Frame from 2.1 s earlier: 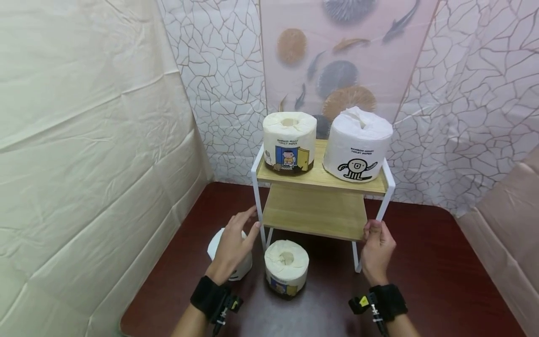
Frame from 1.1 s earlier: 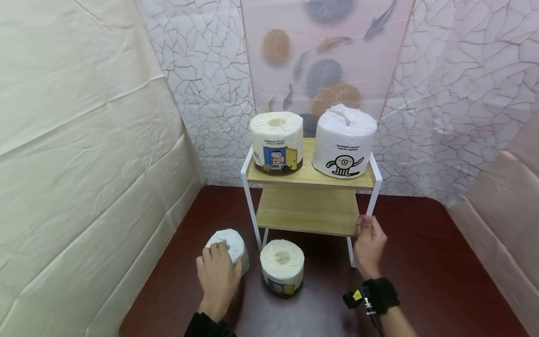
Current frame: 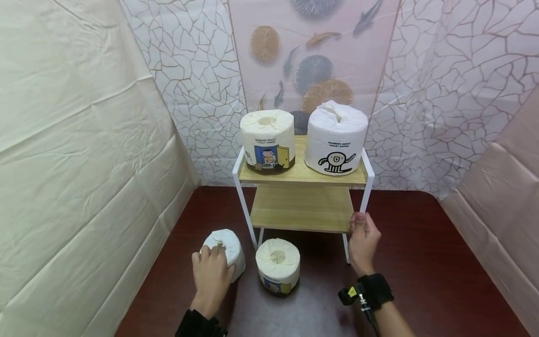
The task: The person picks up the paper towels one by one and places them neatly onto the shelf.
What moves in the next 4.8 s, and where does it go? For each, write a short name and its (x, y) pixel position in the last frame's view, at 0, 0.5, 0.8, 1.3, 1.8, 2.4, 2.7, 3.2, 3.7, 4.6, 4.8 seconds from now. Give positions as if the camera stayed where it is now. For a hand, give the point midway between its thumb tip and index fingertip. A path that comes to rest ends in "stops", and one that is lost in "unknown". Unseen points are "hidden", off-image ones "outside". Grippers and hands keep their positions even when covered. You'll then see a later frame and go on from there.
white wrapped toilet paper roll with black cartoon: (224, 255) (221, 253) (221, 254) (221, 256) (222, 253) (226, 249) (227, 245) (239, 240) (251, 238) (266, 227) (268, 223)
left hand: (233, 261) (229, 259) (228, 261) (227, 265) (229, 262) (232, 257) (236, 252) (246, 248) (259, 247) (274, 231) (275, 226)

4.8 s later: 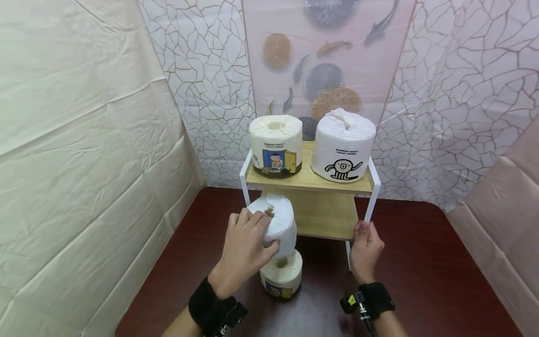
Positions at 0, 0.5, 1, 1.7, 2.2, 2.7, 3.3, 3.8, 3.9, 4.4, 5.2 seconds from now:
white wrapped toilet paper roll with black cartoon: (273, 226) (275, 217) (277, 208) (278, 204) stops
left hand: (279, 229) (282, 217) (283, 208) (284, 198) (278, 196) (288, 201) (290, 202) (288, 201) (287, 202) (285, 205) (276, 202)

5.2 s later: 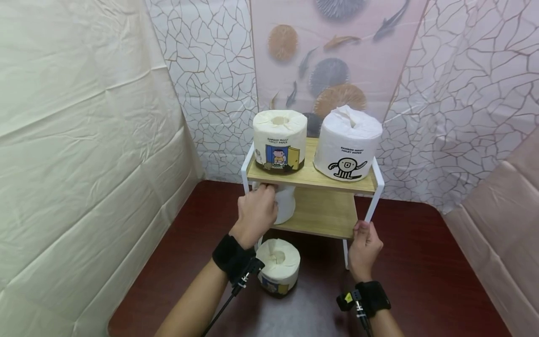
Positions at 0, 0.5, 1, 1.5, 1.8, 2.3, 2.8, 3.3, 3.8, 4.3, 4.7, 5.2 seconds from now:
left hand: (277, 199) (290, 202) (289, 200) (281, 201) (280, 201) (288, 193) (288, 194) (289, 201) (284, 199) (282, 200) (292, 192) (295, 196)

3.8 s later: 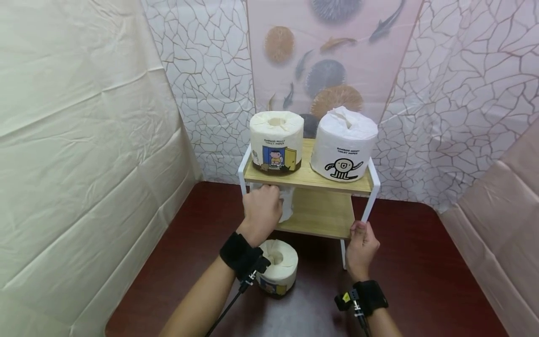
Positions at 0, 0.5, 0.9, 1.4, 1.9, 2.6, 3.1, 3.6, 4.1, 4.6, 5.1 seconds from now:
left hand: (281, 199) (279, 201) (289, 192) (292, 197) (291, 201) (284, 194) (287, 191) (288, 190) (294, 204) (289, 200) (284, 199)

